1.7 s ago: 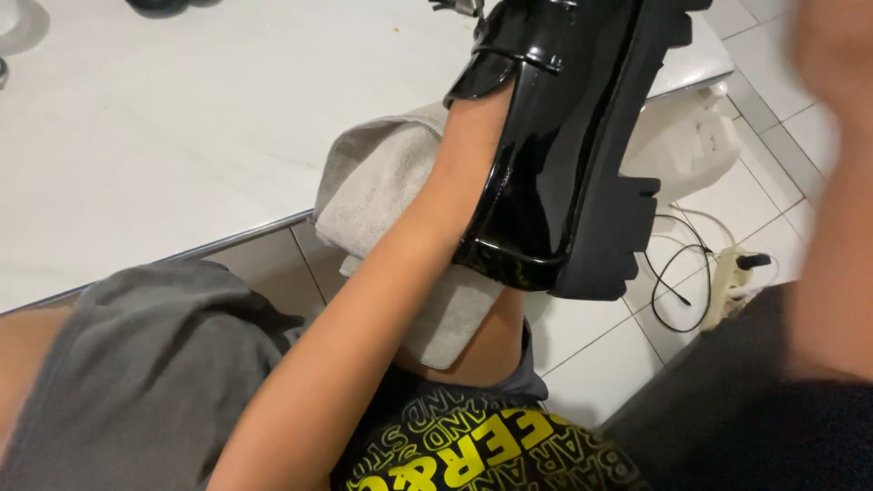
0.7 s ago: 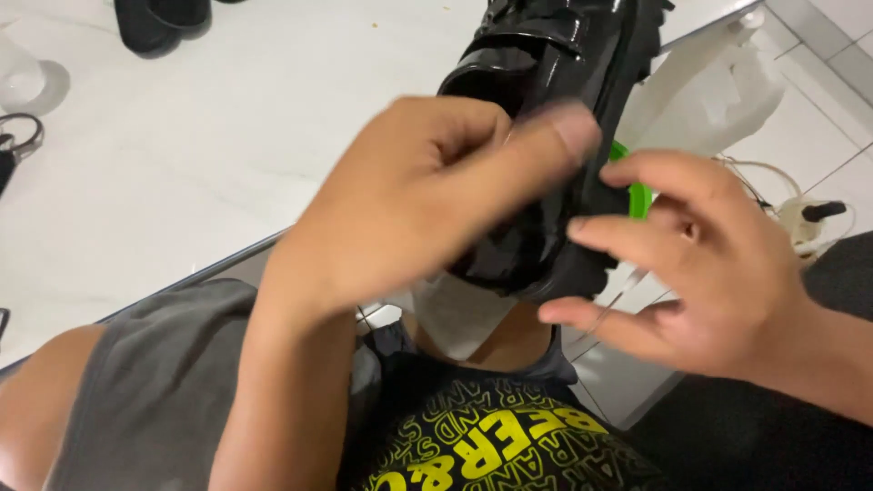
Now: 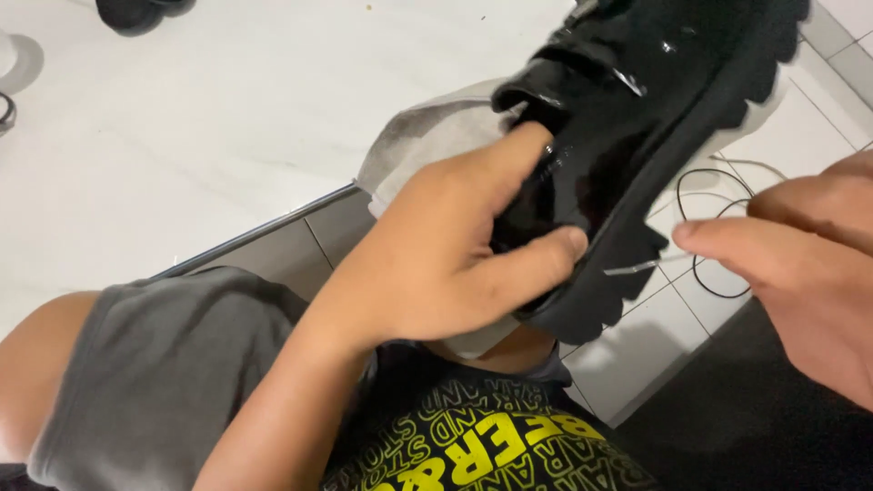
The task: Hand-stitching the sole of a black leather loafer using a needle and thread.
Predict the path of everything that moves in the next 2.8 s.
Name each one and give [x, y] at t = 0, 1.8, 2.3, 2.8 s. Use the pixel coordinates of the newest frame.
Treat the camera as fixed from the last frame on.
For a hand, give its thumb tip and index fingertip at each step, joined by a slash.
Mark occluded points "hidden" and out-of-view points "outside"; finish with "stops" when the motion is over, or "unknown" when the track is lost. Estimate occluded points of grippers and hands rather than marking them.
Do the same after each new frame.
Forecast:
black patent leather loafer: [641, 116] [612, 140] stops
stitching awl with bent metal needle: [675, 258] hidden hidden [615, 260]
left hand: [570, 235]/[536, 204] [533, 249]/[509, 228] stops

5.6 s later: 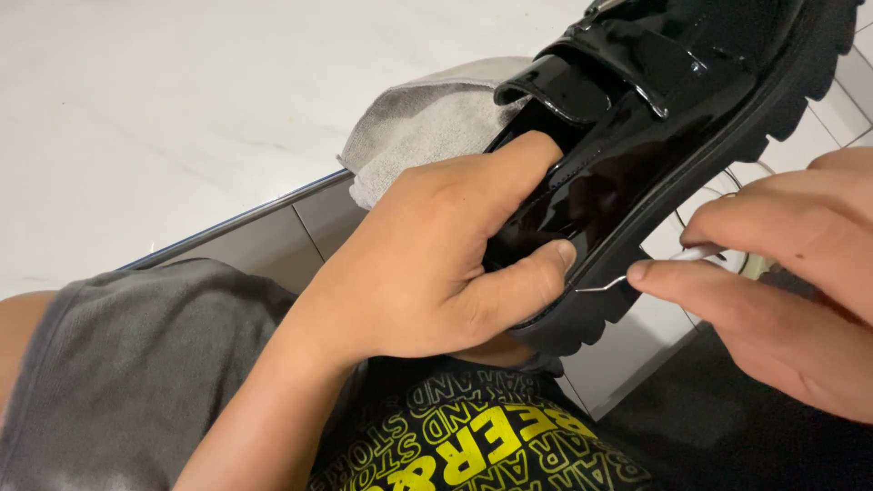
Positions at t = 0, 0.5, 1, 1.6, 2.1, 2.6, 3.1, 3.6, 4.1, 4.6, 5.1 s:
stitching awl with bent metal needle: hidden hidden hidden [625, 256] [629, 254] [625, 257] [632, 256] [630, 256] [655, 246] [655, 243] [660, 229]

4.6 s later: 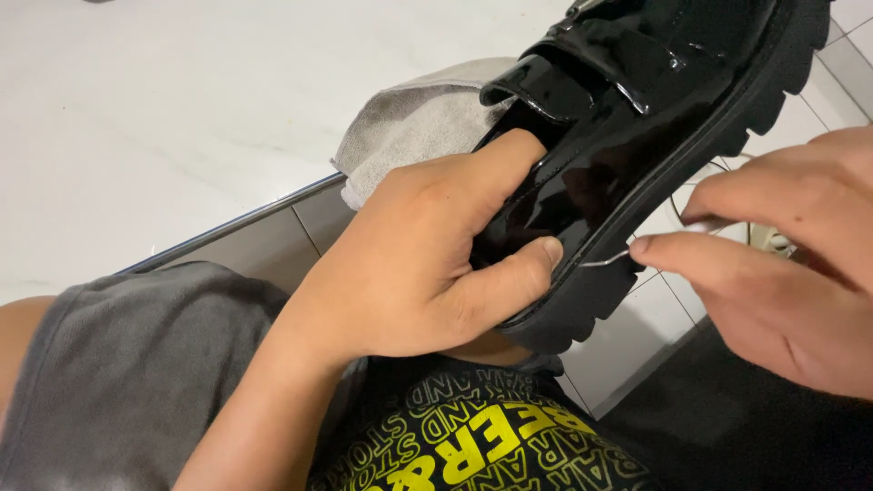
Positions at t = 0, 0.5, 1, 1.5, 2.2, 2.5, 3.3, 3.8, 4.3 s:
right hand: [727, 226]/[642, 235] [721, 226]/[647, 228] [718, 218]/[640, 230] [713, 205]/[637, 224] [713, 203]/[641, 224] [708, 204]/[640, 222] [682, 223]/[634, 218] [677, 231]/[633, 219] [688, 222]/[636, 215]

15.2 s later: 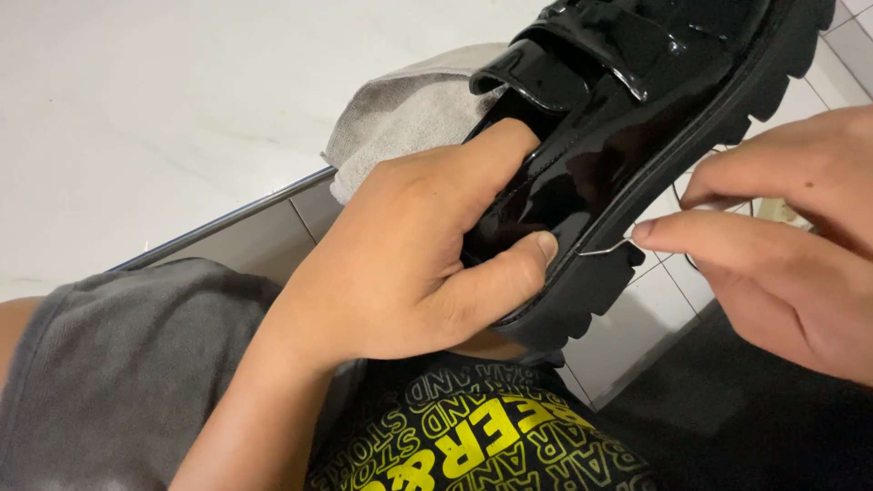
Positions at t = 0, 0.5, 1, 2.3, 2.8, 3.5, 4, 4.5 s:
black patent leather loafer: [641, 119] [640, 119] [639, 119] [636, 122] [616, 140] [579, 145] [607, 139] [614, 129]
stitching awl with bent metal needle: [645, 230] [652, 229] [668, 207] [714, 161] [709, 194] [701, 237] [733, 243] [682, 216]
left hand: [542, 242]/[519, 216] [541, 242]/[518, 216] [537, 244]/[511, 218] [539, 251]/[510, 221] [501, 320]/[454, 318] [520, 238]/[423, 264] [544, 202]/[462, 228] [558, 183]/[483, 216]
right hand: [717, 204]/[645, 219] [722, 200]/[648, 212] [734, 191]/[658, 197] [776, 171]/[718, 161] [732, 198]/[752, 106] [663, 247]/[663, 186] [739, 259]/[679, 150] [757, 239]/[678, 196]

